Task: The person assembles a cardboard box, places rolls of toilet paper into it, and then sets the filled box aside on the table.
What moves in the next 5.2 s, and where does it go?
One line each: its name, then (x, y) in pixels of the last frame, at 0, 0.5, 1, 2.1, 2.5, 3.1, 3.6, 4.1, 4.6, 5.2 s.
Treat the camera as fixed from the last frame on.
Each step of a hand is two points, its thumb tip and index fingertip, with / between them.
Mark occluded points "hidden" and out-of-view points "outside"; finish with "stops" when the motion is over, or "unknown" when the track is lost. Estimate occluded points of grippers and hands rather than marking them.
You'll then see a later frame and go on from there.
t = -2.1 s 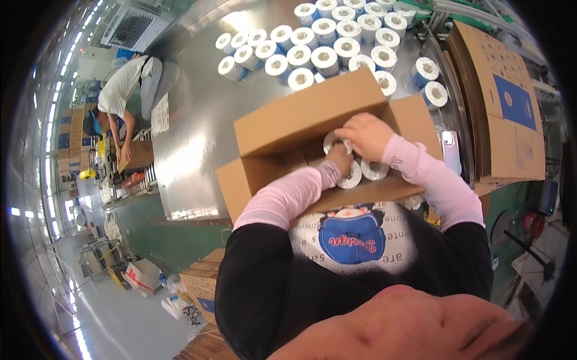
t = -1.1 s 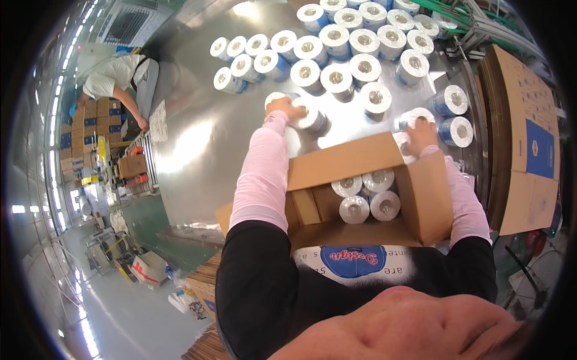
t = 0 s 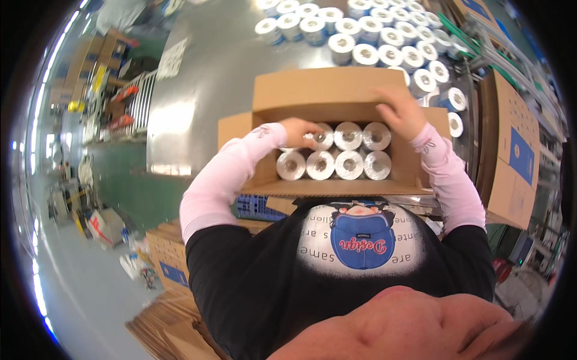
pair of wrapped toilet rolls: (394, 66) (396, 71) (384, 82) (286, 158) (276, 146) stops
pair of wrapped toilet rolls: (430, 77) (430, 77) (421, 98) (316, 155) (333, 156) stops
pair of wrapped toilet rolls: (352, 51) (352, 51) (352, 51) (352, 51) (336, 59) (341, 67) (381, 144) (348, 144) (350, 148) (350, 148)
pair of wrapped toilet rolls: (453, 112) (453, 112) (453, 112) (453, 112) (454, 106) (433, 134) (447, 90) (382, 145) stops
pair of wrapped toilet rolls: hidden (394, 52) (394, 52) (394, 52) (394, 52) (394, 52) (394, 52) (394, 52) (385, 56) (371, 75)
pair of wrapped toilet rolls: hidden (433, 56) (433, 56) (433, 56) (433, 56) (433, 56) (433, 56) (433, 56) (426, 69) (423, 107)
left hand: (312, 143)/(319, 130) (393, 96)/(399, 82) (385, 92)/(388, 83) (299, 150)/(307, 136) (343, 54)/(332, 47) (342, 64)/(331, 56) (357, 133)/(364, 122) (332, 169)/(354, 150) (392, 64)/(388, 49) (380, 75)/(369, 64)
right hand: (381, 115)/(374, 95) (426, 105)/(429, 95) (414, 100)/(418, 95) (332, 156)/(320, 140) (444, 112)/(441, 96) (423, 135)/(425, 127) (449, 112)/(442, 89) (388, 146)/(381, 128) (427, 73)/(431, 61) (421, 110)/(424, 104)

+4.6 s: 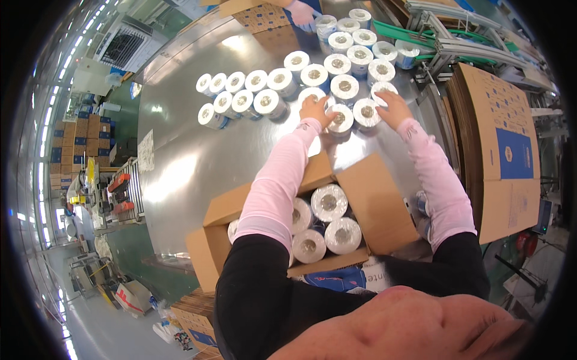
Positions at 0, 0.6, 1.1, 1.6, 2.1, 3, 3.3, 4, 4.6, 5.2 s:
pair of wrapped toilet rolls: (325, 109) (318, 136) (248, 233) (218, 281) (230, 270) (232, 265) stops
pair of wrapped toilet rolls: (375, 103) (387, 143) (365, 160) (316, 197) (262, 259) (259, 253) stops
pair of wrapped toilet rolls: (329, 83) (329, 83) (329, 83) (329, 83) (329, 83) (316, 99) (317, 109) (277, 230) (313, 235) (300, 237)
pair of wrapped toilet rolls: hidden (378, 74) (378, 74) (378, 74) (378, 74) (370, 92) (371, 98) (389, 151) (384, 152) (375, 190)
left hand: (336, 115)/(327, 98) (327, 133)/(314, 122) (225, 219)/(228, 200) (229, 277)/(228, 264) (240, 261)/(242, 247) (334, 102)/(316, 93) (331, 112)/(312, 108) (282, 235)/(292, 206) (301, 248)/(311, 234) (292, 249)/(308, 225)
right hand: (376, 111)/(376, 94) (384, 150)/(386, 141) (395, 195)/(400, 186) (316, 190)/(297, 175) (272, 257)/(256, 253) (359, 87)/(372, 83) (359, 97)/(369, 90) (383, 176)/(388, 173) (380, 166)/(372, 152) (370, 199)/(367, 185)

